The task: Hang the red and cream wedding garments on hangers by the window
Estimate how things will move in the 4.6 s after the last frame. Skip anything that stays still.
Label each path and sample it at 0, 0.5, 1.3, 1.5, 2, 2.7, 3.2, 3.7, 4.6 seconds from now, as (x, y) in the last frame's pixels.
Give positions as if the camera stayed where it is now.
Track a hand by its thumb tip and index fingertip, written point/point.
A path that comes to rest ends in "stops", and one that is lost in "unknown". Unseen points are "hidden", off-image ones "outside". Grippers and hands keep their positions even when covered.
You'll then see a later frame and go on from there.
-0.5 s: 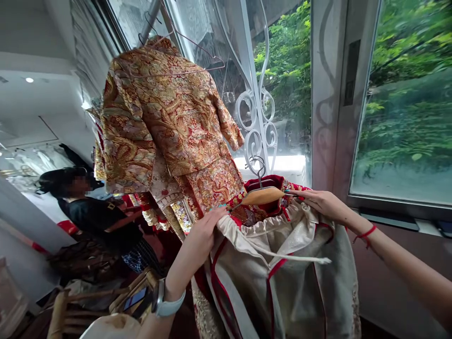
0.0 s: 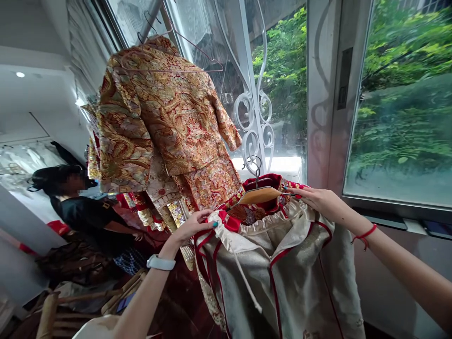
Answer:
cream skirt with red trim and drawstring: (275, 273) (271, 274) (267, 260) (267, 267) (270, 267) (278, 264) (275, 268) (262, 262) (257, 280)
left hand: (215, 222)/(217, 216) (229, 209)/(233, 207) (233, 207)/(233, 209) (235, 205)/(233, 210) (237, 203)/(233, 207) (238, 204)/(234, 209) (236, 203)/(232, 208) (232, 203)/(232, 203) (178, 221)/(184, 220)
right hand: (300, 196)/(287, 188) (298, 200)/(285, 191) (304, 177)/(313, 183) (280, 193)/(282, 203) (326, 201)/(317, 188) (353, 203)/(362, 212) (338, 230)/(337, 237) (295, 199)/(290, 192) (287, 205)/(289, 206)

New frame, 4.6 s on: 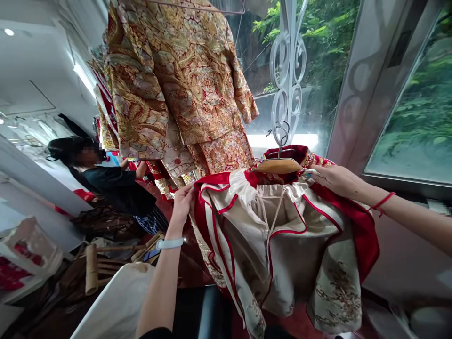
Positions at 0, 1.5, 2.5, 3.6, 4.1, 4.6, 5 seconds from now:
cream skirt with red trim and drawstring: (275, 240) (292, 237) (294, 229) (282, 229) (279, 231) stops
left hand: (198, 185)/(202, 187) (257, 231)/(271, 219) (274, 214)/(270, 211) (286, 260)/(292, 270) unknown
right hand: (309, 176)/(311, 178) (314, 165)/(308, 157) (330, 178)/(323, 172) (311, 236)/(310, 240) (305, 242)/(303, 246) (309, 246)/(301, 250) (311, 249)/(312, 256)

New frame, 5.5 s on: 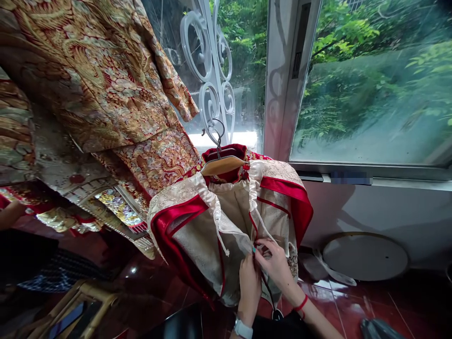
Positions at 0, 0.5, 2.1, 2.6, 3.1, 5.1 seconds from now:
cream skirt with red trim and drawstring: (234, 234) (234, 232) (236, 242) (241, 242) (244, 245) (246, 248)
right hand: (258, 248)/(255, 244) (259, 252)/(255, 250) (241, 227)/(246, 239) (231, 208)/(237, 219) (268, 178)/(262, 170) (189, 182)/(200, 193)

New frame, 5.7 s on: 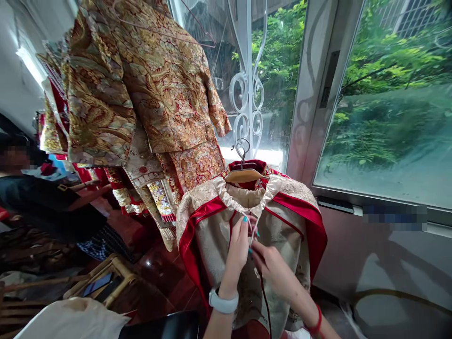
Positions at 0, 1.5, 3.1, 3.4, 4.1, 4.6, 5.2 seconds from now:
left hand: (249, 219)/(256, 222) (233, 320)/(229, 318) (250, 203)/(255, 205) unknown
right hand: (249, 247)/(247, 255) (237, 199)/(247, 204) (246, 201)/(249, 206) (265, 228)/(256, 226) (242, 206)/(235, 206) (248, 208)/(240, 212) (257, 201)/(249, 205)

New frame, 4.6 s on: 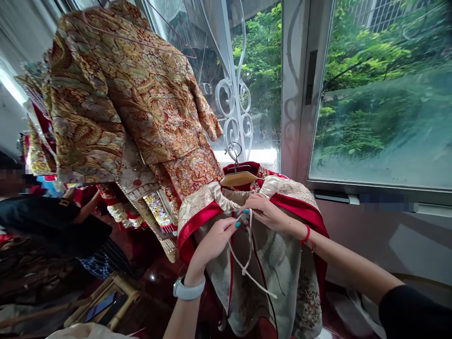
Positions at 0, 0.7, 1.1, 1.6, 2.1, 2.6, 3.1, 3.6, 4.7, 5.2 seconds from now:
cream skirt with red trim and drawstring: (254, 256) (254, 256) (253, 255) (254, 247) (255, 254) (257, 251) (256, 250) (253, 245) stops
left hand: (242, 224)/(243, 232) (251, 204)/(251, 204) (247, 197)/(244, 206) unknown
right hand: (246, 211)/(238, 215) (254, 203)/(247, 207) (255, 206)/(251, 209) (273, 203)/(266, 205) (291, 198)/(284, 204) (252, 211)/(251, 210) (257, 200)/(257, 202) (272, 198)/(271, 197) (265, 197)/(263, 198) (242, 204)/(240, 206)

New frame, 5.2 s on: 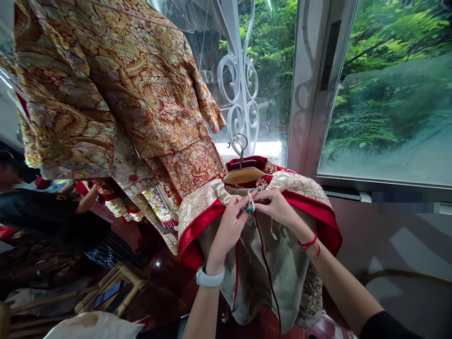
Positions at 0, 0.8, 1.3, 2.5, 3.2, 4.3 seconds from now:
left hand: (251, 208)/(257, 193) (234, 211)/(236, 215) (241, 215)/(239, 214) (235, 212)/(231, 215) (234, 208)/(230, 217) (205, 215)/(183, 204)
right hand: (248, 206)/(245, 207) (272, 197)/(267, 204) (271, 192)/(272, 197) (287, 188)/(287, 200) (291, 195)/(297, 207) (297, 191)/(298, 179)

